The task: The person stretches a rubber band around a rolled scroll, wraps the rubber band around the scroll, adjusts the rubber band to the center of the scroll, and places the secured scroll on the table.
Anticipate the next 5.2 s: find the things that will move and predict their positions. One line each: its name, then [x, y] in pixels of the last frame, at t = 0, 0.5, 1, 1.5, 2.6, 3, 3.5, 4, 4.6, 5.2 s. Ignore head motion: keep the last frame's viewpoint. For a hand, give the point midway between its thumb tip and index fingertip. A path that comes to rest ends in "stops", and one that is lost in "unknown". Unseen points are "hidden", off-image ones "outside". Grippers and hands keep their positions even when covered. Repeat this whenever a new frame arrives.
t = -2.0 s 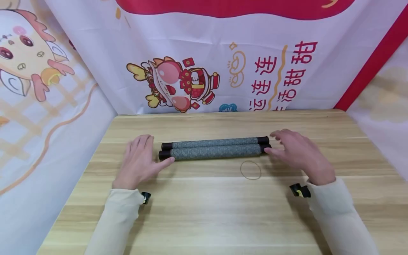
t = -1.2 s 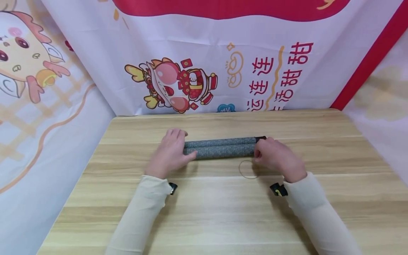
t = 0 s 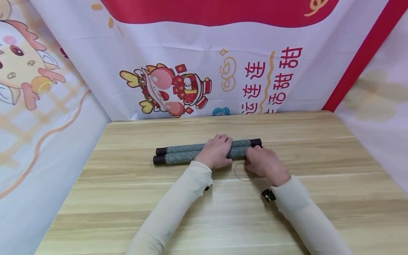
rolled green scroll with dark ends: [208, 152] [208, 152] [204, 151] [188, 151] [185, 163] [188, 167] [189, 167] [188, 167] [182, 165] [180, 165]
thin yellow rubber band: [244, 171] [244, 171] [244, 173] [246, 167] [251, 150] [249, 154] [247, 155] [243, 153] [239, 145] [236, 144]
left hand: [230, 150] [239, 150] [237, 147] [223, 143] [221, 159] [224, 166] [226, 165] [224, 161] [219, 155] [218, 153]
right hand: [247, 165] [246, 165] [247, 166] [249, 156] [251, 143] [247, 146] [241, 150] [240, 151] [240, 150] [236, 152]

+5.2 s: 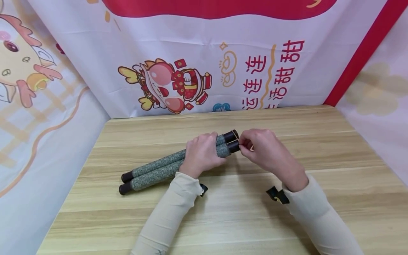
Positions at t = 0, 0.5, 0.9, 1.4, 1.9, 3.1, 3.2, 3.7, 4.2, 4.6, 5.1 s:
rolled green scroll with dark ends: [181, 161] [186, 164] [191, 168] [195, 172] [196, 173] [182, 167] [182, 167] [185, 167] [187, 169] [192, 172] [191, 171]
thin yellow rubber band: [237, 140] [236, 144] [240, 153] [246, 158] [240, 157] [227, 141] [227, 143] [230, 144] [231, 147] hidden hidden
left hand: [219, 149] [222, 155] [228, 160] [233, 166] [236, 167] [221, 151] [222, 152] [223, 154] [225, 157] [232, 165] [231, 163]
right hand: [237, 148] [237, 149] [238, 150] [239, 150] [235, 154] [227, 158] [227, 157] [228, 158] [231, 154] [236, 158] [232, 152]

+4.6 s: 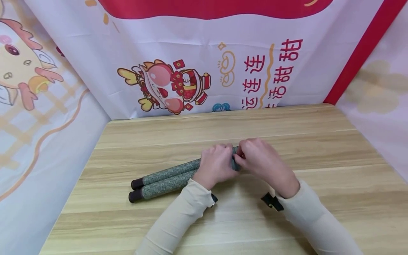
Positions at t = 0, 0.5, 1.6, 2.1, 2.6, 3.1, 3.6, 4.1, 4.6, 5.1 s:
rolled green scroll with dark ends: [192, 172] [191, 171] [186, 172] [185, 166] [177, 162] [161, 157] [169, 158] [166, 161] [176, 158] [174, 157]
thin yellow rubber band: hidden hidden [234, 152] [222, 146] [212, 156] [203, 136] [202, 141] [204, 140] [216, 145] [210, 135]
left hand: [232, 164] [231, 162] [223, 163] [221, 151] [210, 144] [194, 135] [207, 141] [200, 134] [214, 137] [209, 132]
right hand: [236, 158] [231, 151] [229, 142] [219, 152] [201, 189] [208, 167] [209, 164] [207, 179] [203, 181] [216, 162]

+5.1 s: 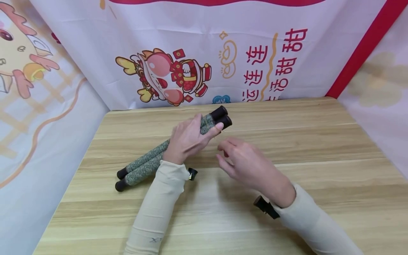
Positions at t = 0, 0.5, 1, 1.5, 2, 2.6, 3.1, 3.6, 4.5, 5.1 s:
rolled green scroll with dark ends: [173, 149] [173, 149] [179, 153] [184, 153] [188, 150] [190, 149] [191, 149] [190, 147] [193, 146] [195, 144]
thin yellow rubber band: [210, 127] [222, 123] [227, 128] [233, 136] [226, 139] [224, 138] [225, 137] stops
left hand: [208, 125] [201, 125] [207, 131] [213, 132] [216, 135] [232, 136] [230, 138] [223, 139] [227, 137] [232, 135]
right hand: [215, 155] [233, 141] [246, 127] [235, 131] [235, 136] [232, 122] [234, 123] [233, 123] [234, 122] [237, 122]

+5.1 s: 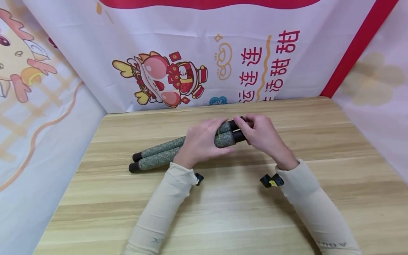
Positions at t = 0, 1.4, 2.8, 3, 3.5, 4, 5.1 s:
rolled green scroll with dark ends: [191, 145] [197, 142] [197, 142] [196, 143] [202, 138] stops
thin yellow rubber band: [220, 135] [220, 136] [216, 137] [215, 137] [216, 136] [212, 135] [209, 137]
left hand: [228, 135] [220, 135] [225, 135] [225, 136] [222, 135] [214, 135] [218, 135]
right hand: [232, 123] [238, 118] [239, 117] [238, 117] [245, 118] [246, 117] [247, 113]

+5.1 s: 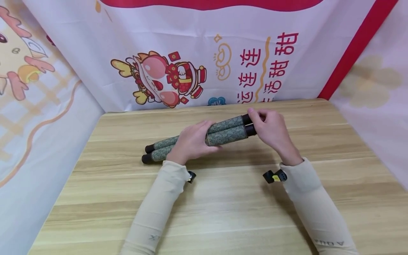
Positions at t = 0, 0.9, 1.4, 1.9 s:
left hand: [216, 135] [208, 138] [213, 134] [208, 139]
right hand: [245, 114] [249, 111] [252, 111] [252, 124]

